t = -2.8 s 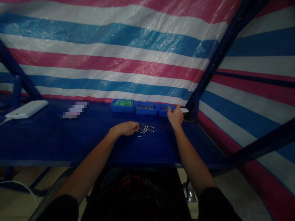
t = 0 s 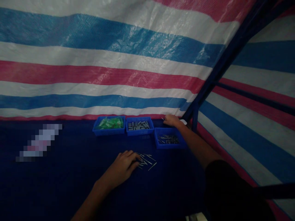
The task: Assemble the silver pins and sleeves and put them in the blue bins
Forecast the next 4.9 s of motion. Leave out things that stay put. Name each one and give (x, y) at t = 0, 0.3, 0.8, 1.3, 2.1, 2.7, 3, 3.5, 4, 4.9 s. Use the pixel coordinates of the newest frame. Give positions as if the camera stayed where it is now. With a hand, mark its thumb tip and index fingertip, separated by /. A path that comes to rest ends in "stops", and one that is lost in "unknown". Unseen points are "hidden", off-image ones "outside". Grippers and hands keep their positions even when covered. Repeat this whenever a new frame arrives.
blue bin of assembled pins: (169, 139) (169, 139) (168, 130) (165, 125) stops
silver pin: hidden hidden hidden (140, 148) (142, 140) (138, 144) (138, 146) (163, 130) hidden hidden
left hand: (138, 162)/(141, 162) (138, 162)/(140, 162) (135, 165)/(134, 168) (137, 149)/(137, 150) (138, 141)/(137, 142) (135, 143)/(135, 146) (136, 143)/(135, 149) (133, 155)/(133, 155) (132, 147)/(132, 149) (136, 147)/(136, 148)

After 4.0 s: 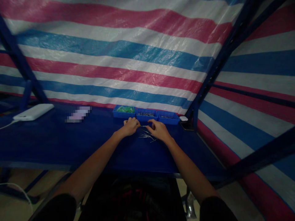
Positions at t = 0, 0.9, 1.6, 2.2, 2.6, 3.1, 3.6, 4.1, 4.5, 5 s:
silver pin: (143, 126) (144, 123) (163, 117) hidden hidden hidden hidden hidden hidden hidden
silver pin: hidden hidden hidden hidden hidden (145, 130) (146, 125) (148, 123) (163, 117) hidden
left hand: (139, 125)/(139, 128) (143, 122)/(143, 124) (143, 125)/(142, 125) (145, 122)/(144, 126) (145, 122)/(143, 128) (142, 128)/(142, 131) (143, 123)/(146, 122) (144, 125)/(145, 125) (140, 134)/(141, 136) (140, 126)/(140, 129)
right hand: (147, 127)/(148, 123) (147, 124)/(147, 126) (167, 117)/(170, 116) (148, 125)/(148, 124) (150, 124)/(151, 128) (158, 121)/(159, 117) (148, 127)/(148, 129) (152, 122)/(152, 125) (165, 117)/(167, 119) (145, 129)/(146, 126)

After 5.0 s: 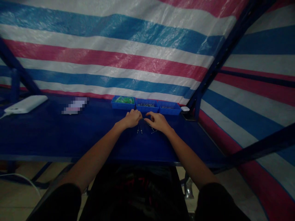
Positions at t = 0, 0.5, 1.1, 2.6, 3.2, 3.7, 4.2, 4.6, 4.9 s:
silver pin: (143, 118) (145, 116) (147, 113) hidden hidden hidden hidden hidden hidden
silver pin: hidden hidden hidden (147, 113) (163, 107) hidden hidden hidden hidden
silver pin: hidden hidden hidden hidden (138, 121) (144, 115) (147, 114) (155, 107) hidden
left hand: (141, 117)/(141, 120) (143, 115)/(143, 117) (143, 112)/(142, 116) (145, 113)/(145, 115) (135, 119)/(141, 117) (140, 115)/(140, 118) (144, 114)/(144, 116) (146, 118)/(147, 119) (146, 126)/(146, 126)
right hand: (146, 120)/(147, 117) (148, 116)/(148, 116) (151, 112)/(150, 113) (148, 115)/(148, 117) (167, 104)/(166, 104) (149, 116)/(149, 113) (149, 115)/(149, 116) (159, 107)/(158, 108) (167, 111)/(172, 107)

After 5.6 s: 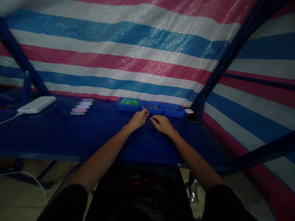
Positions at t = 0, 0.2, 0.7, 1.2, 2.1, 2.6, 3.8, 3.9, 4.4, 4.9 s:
silver pin: hidden hidden hidden hidden (152, 116) (168, 109) hidden hidden hidden hidden
silver pin: hidden hidden hidden hidden hidden hidden (153, 117) (154, 117) (172, 109) hidden
silver pin: hidden hidden hidden hidden hidden hidden (159, 133) (159, 133) (159, 130) (154, 118)
left hand: (148, 115)/(149, 115) (149, 115)/(148, 117) (150, 114)/(149, 118) (154, 128)/(154, 128) (150, 115)/(150, 117) (153, 129)/(154, 128) (150, 117)/(150, 119) (152, 118)/(151, 121) (158, 129)/(157, 129) (150, 116)/(153, 112)
right hand: (151, 120)/(151, 122) (153, 118)/(153, 121) (154, 117)/(154, 118) (167, 113)/(169, 109) (154, 117)/(153, 119) (173, 108)/(175, 111) (155, 116)/(157, 122) (157, 114)/(158, 120) (176, 108)/(179, 105) (155, 119)/(153, 119)

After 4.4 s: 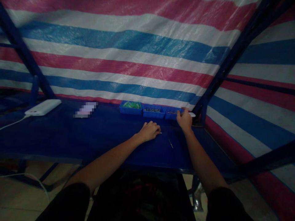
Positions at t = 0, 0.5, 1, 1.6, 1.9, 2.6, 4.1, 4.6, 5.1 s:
blue bin of silver sleeves: (153, 111) (153, 111) (153, 111) (153, 111) (153, 111) (153, 111) (153, 118) (150, 115) (152, 117)
silver pin: (160, 133) (155, 122) (155, 119) (172, 113) hidden hidden hidden hidden hidden
silver pin: (171, 143) (171, 143) (172, 139) (174, 135) (163, 130) (168, 110) hidden hidden hidden
left hand: (159, 132)/(159, 133) (151, 119)/(154, 115) (152, 119)/(152, 121) (173, 136)/(170, 133) (159, 129)/(159, 128) (154, 118)/(155, 118) (151, 129)/(149, 120) (145, 114)/(144, 112) (150, 118)/(146, 114)
right hand: (177, 111)/(180, 109) (156, 123)/(155, 122) (158, 119)/(157, 121) (176, 112)/(178, 112) (162, 119)/(162, 119) (170, 110)/(169, 111) (185, 116)/(185, 116) unknown

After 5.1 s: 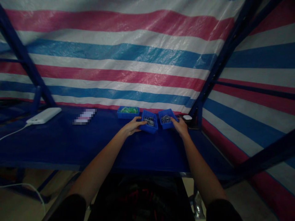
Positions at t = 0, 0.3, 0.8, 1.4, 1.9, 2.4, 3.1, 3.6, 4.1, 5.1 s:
blue bin of assembled pins: (168, 119) (166, 119) (165, 119) (163, 120) (162, 120) (162, 120) stops
right hand: (171, 118)/(174, 119) (169, 118)/(173, 117) (167, 118)/(173, 116) (165, 118)/(170, 117) (162, 118)/(169, 117) (160, 119)/(167, 117) (164, 120)/(168, 114) (166, 120)/(170, 115) (164, 121)/(169, 115) (168, 122)/(170, 114)

